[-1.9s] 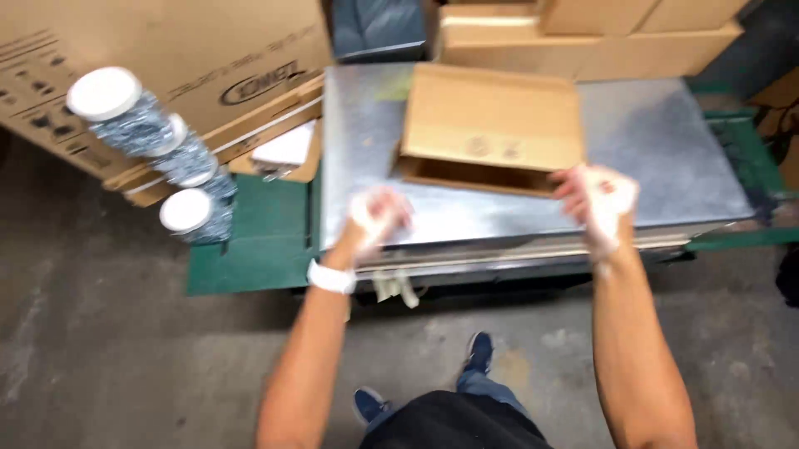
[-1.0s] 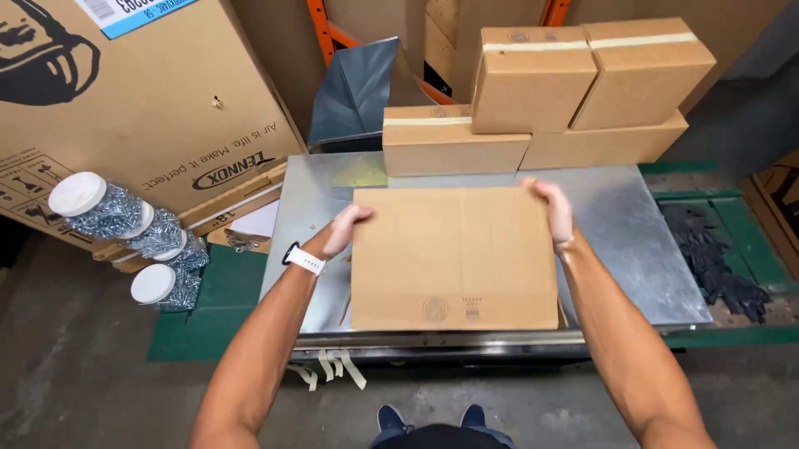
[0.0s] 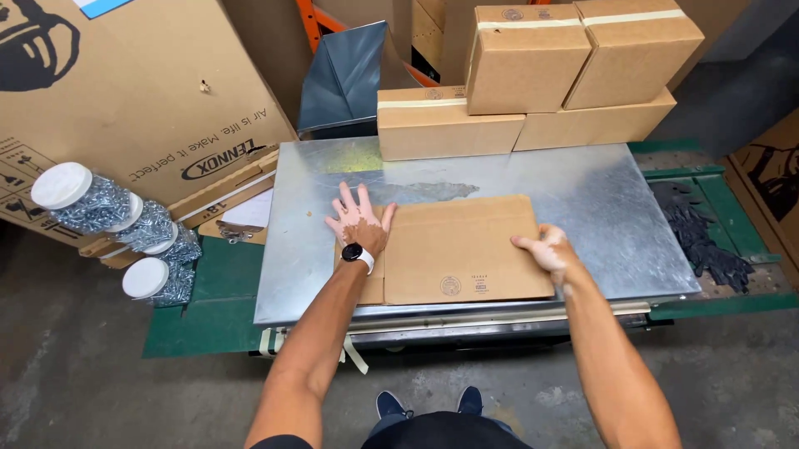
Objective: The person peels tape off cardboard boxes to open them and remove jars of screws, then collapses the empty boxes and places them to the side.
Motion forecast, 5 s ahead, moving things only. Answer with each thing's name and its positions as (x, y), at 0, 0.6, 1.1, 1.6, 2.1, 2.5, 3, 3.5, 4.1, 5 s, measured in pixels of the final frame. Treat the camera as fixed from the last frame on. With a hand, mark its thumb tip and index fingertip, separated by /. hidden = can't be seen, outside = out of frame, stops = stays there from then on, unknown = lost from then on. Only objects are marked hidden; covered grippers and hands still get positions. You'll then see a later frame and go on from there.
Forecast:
long cardboard box: (447, 251) (510, 240) (783, 203) (686, 234) (709, 233) stops
small cardboard box: (524, 59) (524, 59) (524, 59) (524, 59) (524, 59) (525, 62) (513, 70) (455, 222) (445, 245) (441, 243)
strip of masking tape: (528, 22) (528, 22) (528, 22) (528, 22) (528, 22) (528, 22) (518, 49) (458, 209) (448, 229) (434, 229)
left hand: (391, 204)/(360, 188) (428, 212)/(421, 213) (606, 214)/(602, 221) (625, 246)/(625, 254) (560, 191)/(554, 191) (503, 23)/(457, 31) (501, 59)/(463, 33) (429, 229)/(396, 194) (416, 242)/(400, 205) (412, 241)/(396, 210)
right hand: (510, 239)/(526, 238) (597, 264)/(595, 255) outside (718, 284)/(705, 289) (718, 209)/(708, 242) (568, 88)/(593, 64) (548, 115)/(571, 94) (509, 275)/(513, 239) (491, 295)/(500, 268) (483, 253)/(487, 258)

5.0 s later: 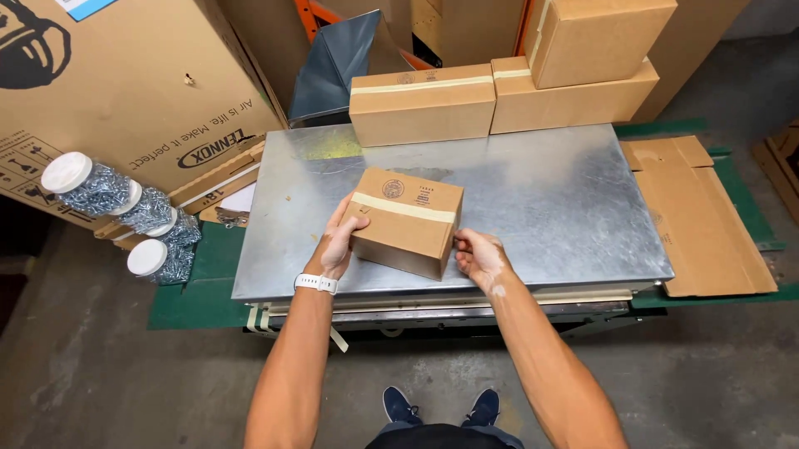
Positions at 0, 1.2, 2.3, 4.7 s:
small cardboard box: (404, 221) (410, 217) (441, 184) (455, 220)
strip of masking tape: (404, 208) (428, 206) hidden (116, 366)
left hand: (369, 217)/(359, 188) (377, 219)/(357, 186) (420, 235)/(385, 213) (84, 358)/(127, 295)
right hand: (453, 233)/(458, 237) (496, 183)/(500, 193) (213, 258)/(218, 246) unknown

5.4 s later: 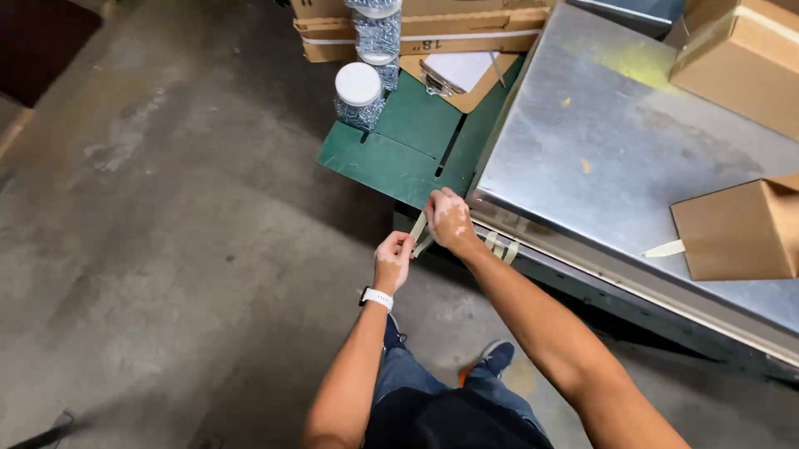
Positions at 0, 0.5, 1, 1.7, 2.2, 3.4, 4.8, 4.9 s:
small cardboard box: (739, 229) (739, 229) (739, 229) (739, 229) (739, 229) outside (778, 201) (778, 200)
strip of masking tape: (418, 227) (411, 206) (412, 204) (424, 202) stops
left hand: (413, 237)/(414, 240) (412, 224)/(413, 226) (412, 221)/(410, 223) (471, 285)/(453, 281) (716, 194)/(719, 171) outside (792, 137)/(785, 136) (797, 133)/(785, 136)
right hand: (426, 208)/(431, 210) (420, 194)/(427, 194) (418, 197)/(443, 187) (510, 305)/(538, 314) outside outside outside/(761, 181) (778, 229)/(747, 190)

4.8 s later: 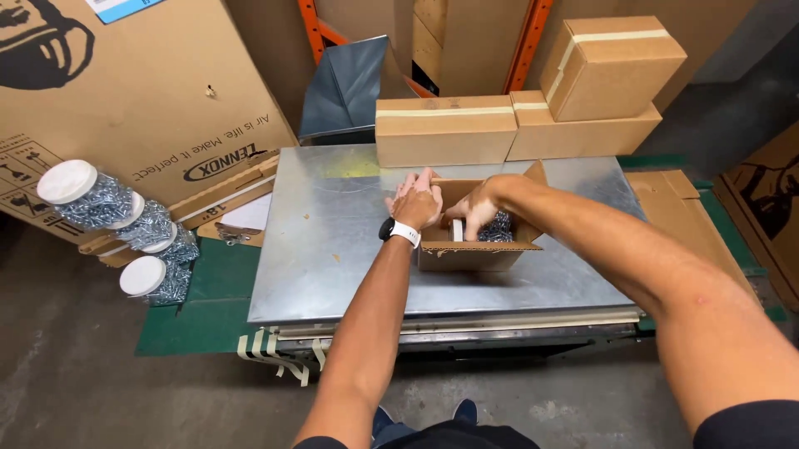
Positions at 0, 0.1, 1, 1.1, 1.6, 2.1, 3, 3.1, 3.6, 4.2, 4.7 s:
small cardboard box: (476, 222) (474, 222) (466, 223) (461, 220) (461, 220) (461, 220) (461, 220) (461, 220) (461, 220) (459, 213) (454, 223)
strip of masking tape: (415, 293) (415, 293) (415, 293) (415, 293) (415, 293) (415, 293) (415, 293) (418, 283) (435, 231) (454, 169) (442, 189)
white-lidded jar of screws: (484, 227) (483, 226) (492, 135) (474, 118) (180, 203) (181, 271) (193, 274) stops
left hand: (434, 186)/(437, 184) (433, 183)/(436, 185) (420, 172)/(425, 162) (413, 158)/(414, 140) (226, 226)/(134, 197) (168, 304)/(130, 274) (218, 282)/(169, 272) (251, 262)/(213, 248) (377, 168)/(392, 179) (416, 212)/(399, 186) (385, 191)/(386, 202)
right hand: (482, 244)/(448, 218) (456, 253)/(446, 227) (501, 166)/(495, 89) (476, 146)/(482, 73) (166, 232)/(184, 152) (176, 295)/(191, 251) (218, 302)/(233, 251) (311, 265)/(320, 233) (560, 171)/(526, 200) (531, 200)/(523, 202) (505, 208)/(533, 182)

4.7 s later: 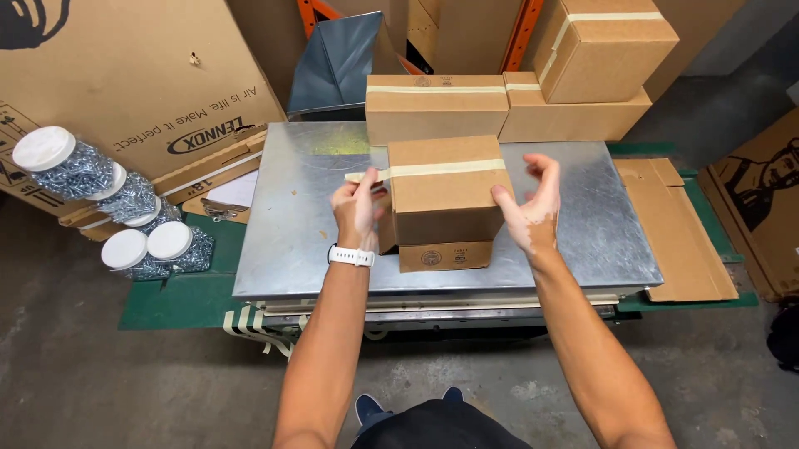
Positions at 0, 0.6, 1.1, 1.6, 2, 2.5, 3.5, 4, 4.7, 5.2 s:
small cardboard box: (446, 200) (429, 206) (433, 212) (432, 217) (435, 228) (442, 228) (434, 228) (439, 221) stops
strip of masking tape: (434, 168) (394, 175) (383, 191) (392, 183) (401, 174) (471, 179) (679, 115) (583, 139) (193, 371) (214, 336)
left hand: (377, 165)/(378, 178) (364, 156)/(367, 164) (361, 187)/(361, 195) (367, 173)/(372, 175) (388, 169)/(390, 140) (428, 210)/(431, 191) (438, 211)/(444, 179) (558, 192)/(558, 188) (223, 393)/(227, 392) (246, 357)/(248, 356)
right hand: (496, 185)/(525, 160) (395, 216)/(396, 173) (382, 213)/(379, 186) (382, 205)/(391, 186) (390, 163)/(388, 152) (483, 133)/(479, 128) (708, 105)/(727, 96) (593, 104)/(618, 66) (213, 334)/(212, 332) (226, 308)/(228, 306)

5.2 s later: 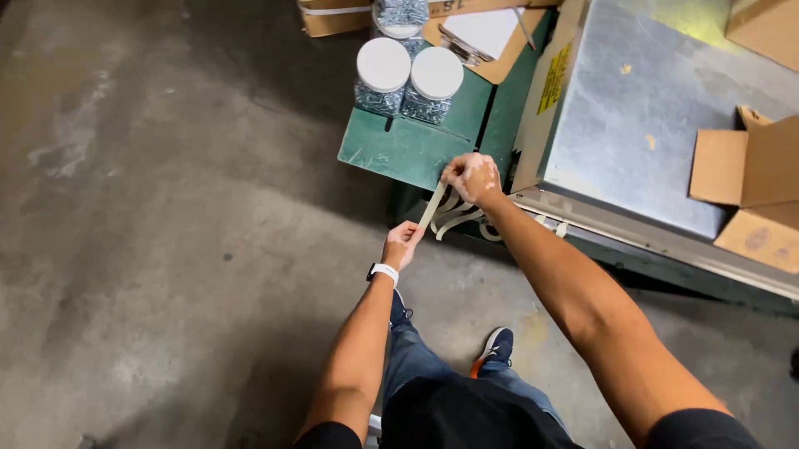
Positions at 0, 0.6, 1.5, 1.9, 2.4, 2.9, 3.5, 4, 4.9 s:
small cardboard box: (758, 185) (758, 185) (758, 185) (787, 166) (772, 152) outside (736, 198) outside outside
strip of masking tape: (432, 206) (432, 192) (454, 184) stops
left hand: (425, 230)/(423, 229) (420, 218)/(415, 218) (735, 250)/(724, 258) outside outside outside outside outside outside
right hand: (443, 179)/(445, 176) (433, 180)/(456, 170) outside outside outside outside outside outside outside

